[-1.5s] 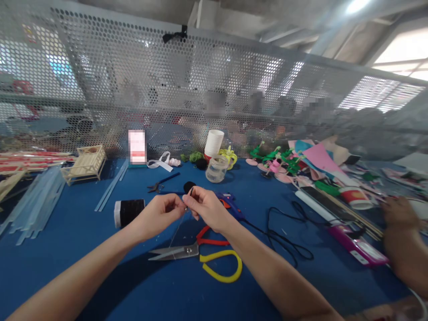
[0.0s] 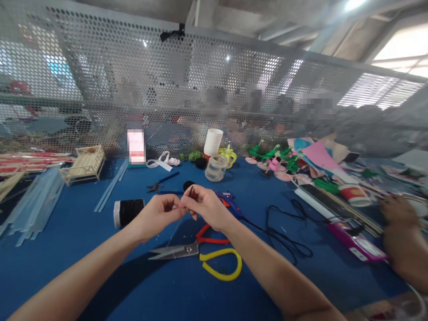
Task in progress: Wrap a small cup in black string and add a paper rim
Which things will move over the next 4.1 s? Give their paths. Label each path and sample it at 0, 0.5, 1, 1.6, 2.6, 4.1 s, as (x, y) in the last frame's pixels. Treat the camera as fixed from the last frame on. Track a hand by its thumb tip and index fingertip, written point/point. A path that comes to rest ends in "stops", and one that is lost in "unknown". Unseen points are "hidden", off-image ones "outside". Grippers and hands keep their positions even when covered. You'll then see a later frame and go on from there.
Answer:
left hand: (187, 209)/(180, 216) (189, 208)/(184, 215) (190, 209)/(183, 216) (190, 208)/(182, 216) (189, 212)/(182, 216) (185, 218)/(180, 221)
right hand: (180, 198)/(186, 202) (179, 197)/(191, 203) (181, 195)/(190, 204) (180, 197)/(188, 203) (181, 196)/(190, 203) (180, 201)/(193, 208)

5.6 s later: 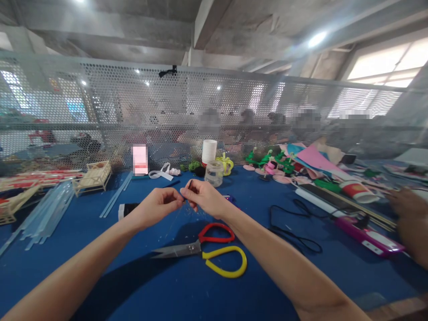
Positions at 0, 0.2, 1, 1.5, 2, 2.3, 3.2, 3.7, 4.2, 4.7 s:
thin silver wire: (183, 206) (183, 205) (179, 217) (179, 225) (182, 243) (184, 246) (187, 245) (185, 251) (182, 258) (179, 253)
left hand: (183, 203)/(180, 207) (184, 203)/(180, 207) (184, 204)/(179, 209) (186, 209)/(178, 215) (190, 230)/(184, 236) (194, 233)/(188, 236) (188, 226)/(188, 232) (189, 233)/(188, 238) (192, 242)/(183, 248) (187, 237)/(183, 245)
right hand: (178, 190)/(186, 195) (178, 190)/(185, 196) (175, 195)/(185, 200) (178, 202)/(183, 207) (178, 219)/(188, 226) (179, 222)/(189, 226) (178, 222)/(186, 228) (179, 228)/(189, 233) (176, 234)/(191, 236) (178, 228)/(175, 223)

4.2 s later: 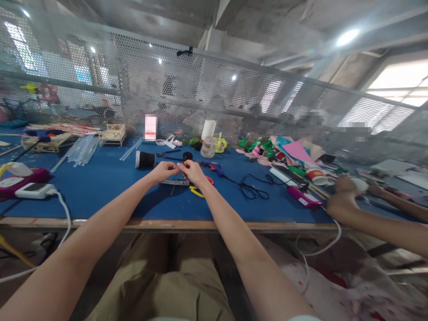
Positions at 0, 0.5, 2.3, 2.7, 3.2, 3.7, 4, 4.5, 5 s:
left hand: (183, 170)/(177, 174) (180, 170)/(177, 175) (179, 171)/(179, 169) (178, 170)/(179, 169) (178, 170)/(178, 168) (179, 170)/(177, 175) (180, 173)/(175, 177) (181, 179)/(176, 180) (182, 179)/(177, 182)
right hand: (174, 163)/(183, 169) (175, 165)/(173, 165) (177, 167)/(176, 165) (175, 166)/(178, 170) (176, 167)/(176, 171) (176, 167)/(177, 171) (176, 165)/(180, 173) (172, 171)/(180, 175) (174, 170)/(181, 176)

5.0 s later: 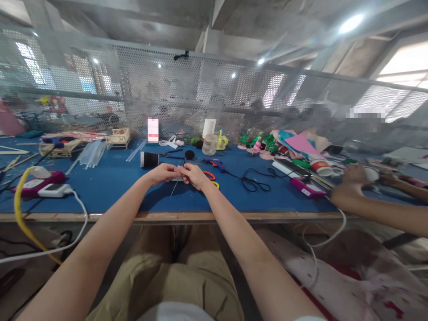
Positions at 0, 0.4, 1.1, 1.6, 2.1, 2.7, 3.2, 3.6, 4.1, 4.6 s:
left hand: (183, 174)/(179, 177) (183, 174)/(178, 177) (185, 174)/(178, 177) (183, 172)/(177, 176) (182, 172)/(177, 176) (182, 171)/(183, 170) (180, 170)/(181, 171) (179, 168)/(180, 169) (179, 167)/(179, 168) (183, 172)/(178, 174)

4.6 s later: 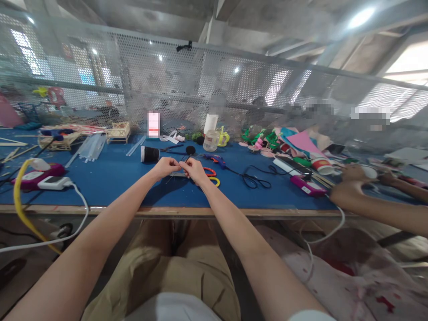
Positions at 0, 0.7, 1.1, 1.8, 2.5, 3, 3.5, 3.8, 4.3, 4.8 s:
right hand: (177, 160)/(184, 166) (180, 159)/(178, 164) (180, 160)/(178, 159) (176, 160)/(179, 167) (175, 162)/(181, 169) (177, 162)/(176, 161) (178, 162)/(176, 163) (178, 162)/(176, 161) (176, 161)/(184, 168) (176, 162)/(185, 168)

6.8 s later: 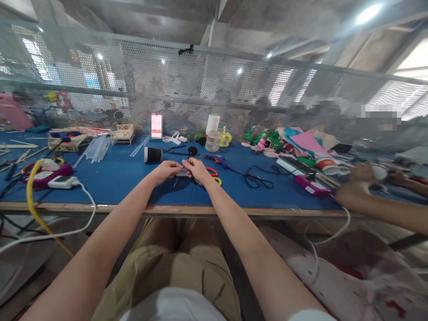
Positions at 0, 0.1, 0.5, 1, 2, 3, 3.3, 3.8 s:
right hand: (180, 160)/(187, 167) (179, 160)/(188, 167) (181, 160)/(186, 168) (179, 160)/(186, 167) (181, 160)/(183, 167) (181, 163)/(180, 162) stops

